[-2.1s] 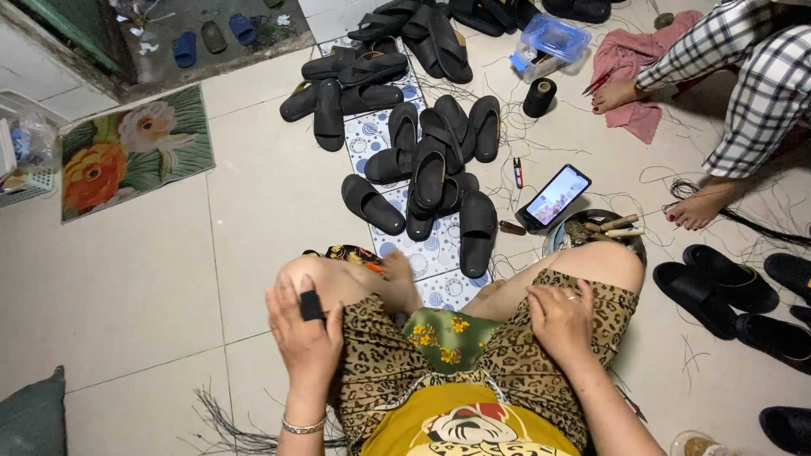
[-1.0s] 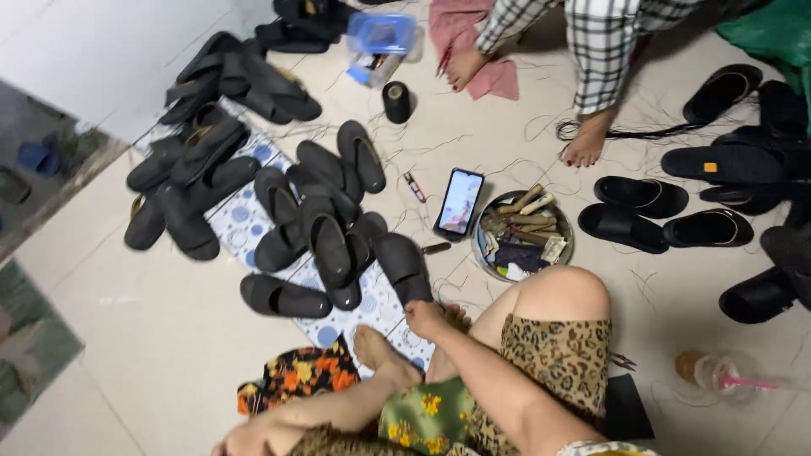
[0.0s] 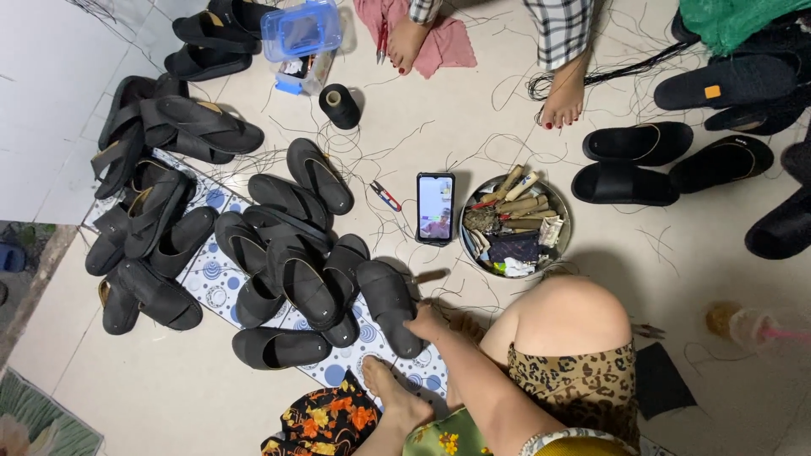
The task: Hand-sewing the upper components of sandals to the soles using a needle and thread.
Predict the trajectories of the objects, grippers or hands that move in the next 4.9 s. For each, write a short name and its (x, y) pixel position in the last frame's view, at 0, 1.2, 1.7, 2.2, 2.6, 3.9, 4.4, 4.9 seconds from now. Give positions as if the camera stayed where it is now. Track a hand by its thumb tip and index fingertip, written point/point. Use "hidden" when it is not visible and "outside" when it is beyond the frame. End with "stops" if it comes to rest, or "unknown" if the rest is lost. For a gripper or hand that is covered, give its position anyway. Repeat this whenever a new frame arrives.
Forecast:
black slide sandal: (389, 307) (373, 337) outside (462, 437) outside (427, 442) (419, 437) (412, 434)
wooden-handled sewing awl: (430, 276) (421, 304) outside (534, 412) (511, 423) outside (485, 442) outside
left hand: (366, 358)/(366, 368) (425, 355)/(355, 349) (286, 439)/(289, 440) outside outside outside outside/(449, 447) outside
right hand: (407, 325)/(417, 310) (400, 352)/(401, 341) outside outside/(488, 433) outside unknown

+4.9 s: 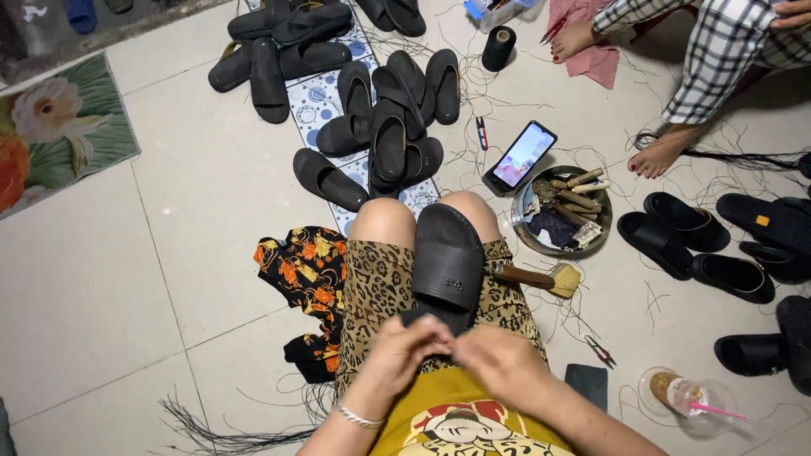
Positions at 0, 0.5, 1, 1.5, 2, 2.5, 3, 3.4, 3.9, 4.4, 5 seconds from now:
black slide sandal: (447, 269) (446, 279) (449, 289) (449, 289) (447, 293) (454, 296) (455, 293) (445, 291) (450, 296) (457, 313) (463, 324)
wooden-handled sewing awl: (525, 276) (527, 271) (526, 289) hidden hidden hidden hidden hidden hidden hidden (503, 341)
left hand: (431, 325)/(436, 328) (190, 366)/(204, 368) (344, 328)/(341, 313) (416, 341)/(419, 339) (454, 307)/(452, 301) (457, 313)/(460, 315) (463, 311)/(464, 307) (453, 316)/(457, 315) (412, 339)/(418, 334) (451, 316)/(460, 329) (454, 288)/(443, 258)
right hand: (466, 353)/(463, 353) (472, 310)/(487, 258) (474, 327)/(484, 279) (490, 284)/(482, 268) (488, 286)/(483, 280) (498, 291)/(492, 285) (508, 301)/(491, 284) (580, 284)/(555, 257) (524, 320)/(523, 292) (501, 310)/(503, 280) (478, 350)/(463, 347)

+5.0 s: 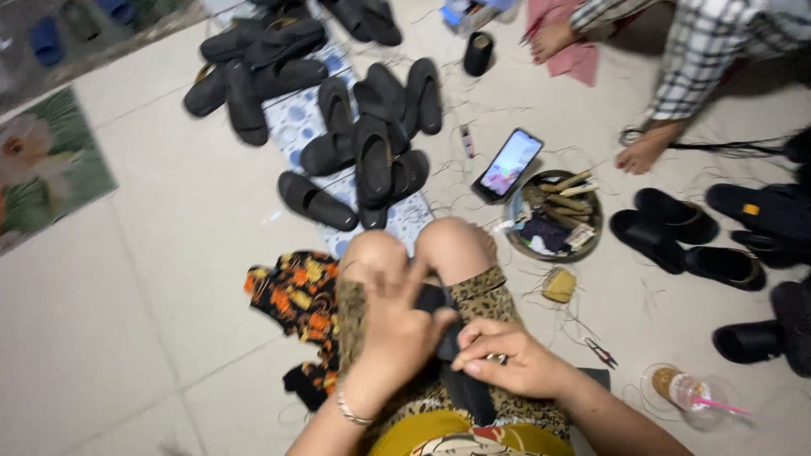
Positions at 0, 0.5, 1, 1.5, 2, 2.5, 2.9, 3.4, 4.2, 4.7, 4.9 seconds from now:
black slide sandal: (454, 345) (431, 325) (446, 339) (446, 339) (446, 339) (446, 339) (452, 324) (451, 329) (437, 330) stops
wooden-handled sewing awl: (494, 358) (506, 344) (516, 330) (526, 318) (479, 323) (471, 311) (467, 303) hidden hidden hidden hidden
black sewing thread: hidden (377, 266) (351, 297) (324, 328) (298, 358) hidden hidden hidden hidden hidden hidden
left hand: (440, 311)/(426, 282) (379, 329)/(387, 328) (251, 331)/(248, 323) (407, 398)/(409, 418) (210, 346)/(223, 329) (283, 320)/(236, 306) (453, 347)/(424, 282) (442, 325)/(421, 282) (428, 370)/(430, 364) (440, 337)/(437, 333) (440, 339)/(437, 343)
right hand: (471, 370)/(456, 370) (427, 329)/(422, 327) outside (502, 318)/(489, 289) (489, 342)/(479, 356) (547, 256)/(539, 217) (497, 315)/(462, 300) (490, 306)/(457, 287) (449, 300)/(445, 293) (445, 297)/(448, 295) (455, 302)/(445, 293)

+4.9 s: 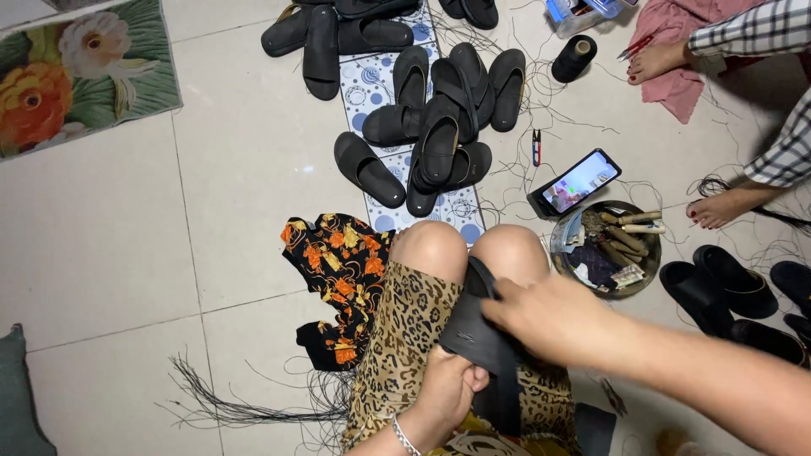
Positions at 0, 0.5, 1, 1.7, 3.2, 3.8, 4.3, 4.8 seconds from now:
black slide sandal: (484, 345) (493, 345) (493, 345) (493, 345) (497, 341) (497, 329) (509, 349) (496, 360)
wooden-handled sewing awl: hidden (578, 377) (568, 361) (556, 342) (526, 327) hidden hidden hidden
left hand: (480, 349)/(477, 352) (449, 378)/(452, 379) (378, 358)/(381, 360) (469, 409)/(471, 368) (494, 377)/(495, 300) (493, 350)/(490, 281) (500, 352)/(499, 301) (481, 347)/(476, 353)
right hand: (515, 323)/(506, 309) (544, 398)/(552, 404) (604, 309)/(590, 297) (535, 345)/(527, 317) (555, 346)/(519, 323) (540, 327)/(520, 304) (549, 348)/(545, 328) (540, 360)/(530, 338)

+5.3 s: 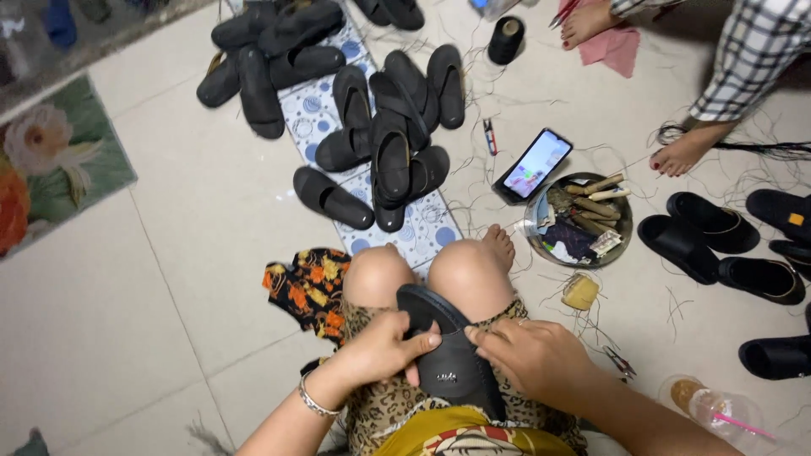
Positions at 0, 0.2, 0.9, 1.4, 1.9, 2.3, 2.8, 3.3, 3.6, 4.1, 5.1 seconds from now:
black slide sandal: (450, 355) (446, 358) (457, 355) (467, 376) (446, 376) (444, 382) (457, 395) (454, 382) (455, 375) (465, 374) (460, 363)
wooden-handled sewing awl: hidden hidden hidden hidden hidden hidden hidden (624, 378) (580, 374) (571, 384) (552, 405)
black sewing thread: hidden hidden hidden (283, 363) hidden hidden hidden hidden hidden hidden (397, 306)
left hand: (432, 337)/(425, 353) (422, 331)/(433, 333) (439, 340)/(442, 331) (262, 366)/(252, 370) (402, 371)/(398, 366) (426, 356)/(437, 348) (440, 365)/(449, 358) (441, 351)/(453, 340) (429, 338)/(435, 332) (437, 345)/(443, 312) (311, 258)/(309, 237)
right hand: (485, 354)/(473, 333) (478, 352)/(466, 331) (496, 358)/(486, 341) (504, 369)/(491, 350) (492, 369)/(480, 349) (490, 373)/(482, 355) (497, 386)/(478, 362) (599, 388)/(574, 350) (565, 347)/(564, 370) (544, 397)/(527, 382) (524, 411)/(522, 418)

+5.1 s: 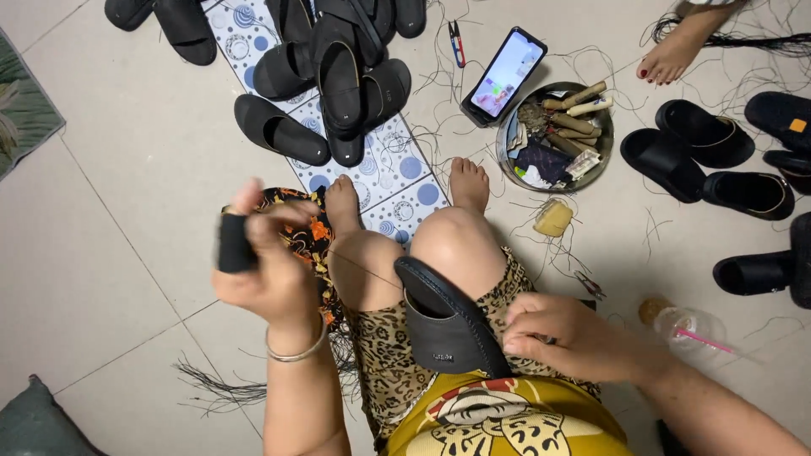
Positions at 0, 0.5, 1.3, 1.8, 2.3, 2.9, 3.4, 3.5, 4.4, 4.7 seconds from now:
black slide sandal: (450, 323) (450, 323) (450, 323) (452, 311) (435, 300) (444, 321) (446, 320) (446, 316) (449, 309) (449, 309)
wooden-handled sewing awl: (542, 338) hidden hidden hidden hidden (483, 310) (576, 338) (595, 344) (522, 319) (499, 311)
black sewing thread: (365, 269) (351, 281) (353, 283) (353, 284) (353, 284) hidden hidden hidden (396, 278) (395, 273)
left hand: (255, 216)/(250, 188) (218, 226)/(236, 214) (425, 342)/(384, 285) (474, 357)/(452, 299) (457, 329)/(458, 305) (418, 326)/(427, 321) (419, 297)/(432, 285) (416, 293)/(425, 279) (386, 285)/(390, 266) (369, 281)/(374, 273)
right hand: (513, 346)/(511, 351) (508, 347)/(505, 339) (534, 313)/(498, 286) (525, 318)/(482, 301) (485, 323)/(471, 297) (484, 326)/(480, 298) (590, 339)/(565, 319) (571, 345)/(562, 343) (512, 334)/(502, 303) (503, 291)/(494, 280)

